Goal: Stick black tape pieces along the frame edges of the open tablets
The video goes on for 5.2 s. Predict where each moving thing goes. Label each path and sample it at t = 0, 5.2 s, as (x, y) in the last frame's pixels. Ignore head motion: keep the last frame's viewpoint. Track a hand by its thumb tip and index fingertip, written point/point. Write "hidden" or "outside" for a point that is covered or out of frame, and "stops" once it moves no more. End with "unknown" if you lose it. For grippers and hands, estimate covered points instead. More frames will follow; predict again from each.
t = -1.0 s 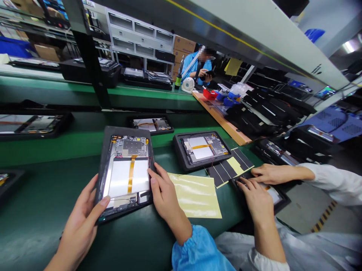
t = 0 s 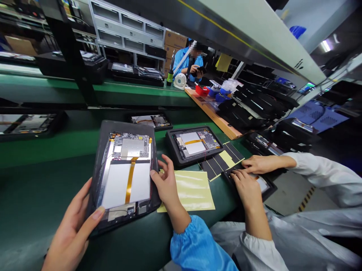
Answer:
left hand: (106, 203)/(93, 180) (168, 109)/(165, 108)

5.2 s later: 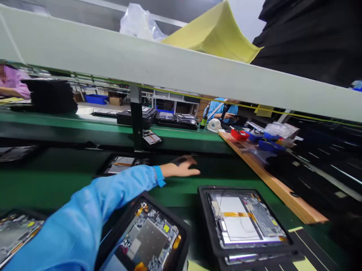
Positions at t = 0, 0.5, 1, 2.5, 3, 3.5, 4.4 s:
left hand: (200, 168)/(197, 164) (95, 262)/(104, 236) outside/(98, 251) unknown

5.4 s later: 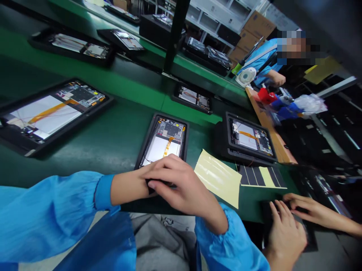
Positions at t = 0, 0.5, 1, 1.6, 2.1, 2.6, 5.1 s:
black tape piece: (150, 186) (154, 190) (180, 159) (172, 170) (170, 170) (170, 172) hidden
right hand: (149, 184)/(141, 186) (151, 181)/(153, 189) (183, 161)/(183, 165) (173, 169)/(174, 171) (169, 168)/(169, 169) (166, 170)/(168, 161) (211, 170)/(208, 172)

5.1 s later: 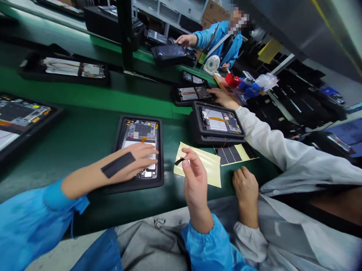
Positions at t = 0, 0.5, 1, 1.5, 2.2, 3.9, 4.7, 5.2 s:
black tape piece: (179, 161) (158, 163) (151, 160) (149, 164) (148, 168) (147, 172) stops
right hand: (183, 160)/(182, 162) (153, 184)/(155, 166) (140, 185)/(143, 163) (144, 187)/(149, 164) (145, 187)/(150, 166) (138, 207)/(144, 178) (155, 155)/(156, 155) (156, 153)/(156, 153)

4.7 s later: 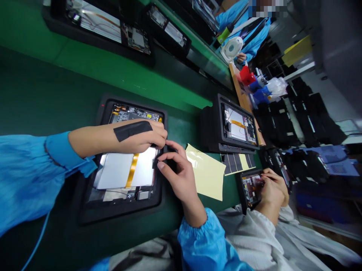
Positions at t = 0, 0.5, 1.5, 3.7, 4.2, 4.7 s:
open tablet in black tray: (103, 26) (103, 26) (103, 26) hidden hidden (157, 160)
right hand: (157, 161)/(157, 161) (157, 158)/(156, 158) (135, 205)/(147, 172) (163, 149)/(170, 132) (175, 139)/(178, 126) (177, 175)/(183, 152)

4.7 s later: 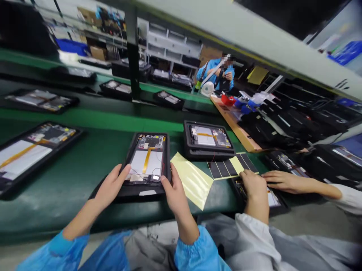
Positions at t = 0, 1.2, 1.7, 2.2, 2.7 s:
open tablet in black tray: (146, 164) (145, 172) stops
left hand: (130, 165)/(128, 169) (148, 191)/(154, 189) (143, 200)/(150, 199) (142, 199)/(147, 193) (140, 199)/(149, 195)
right hand: (161, 175)/(167, 161) (158, 190)/(156, 187) (154, 195)/(147, 195) (152, 195)/(147, 191) (153, 194)/(151, 196)

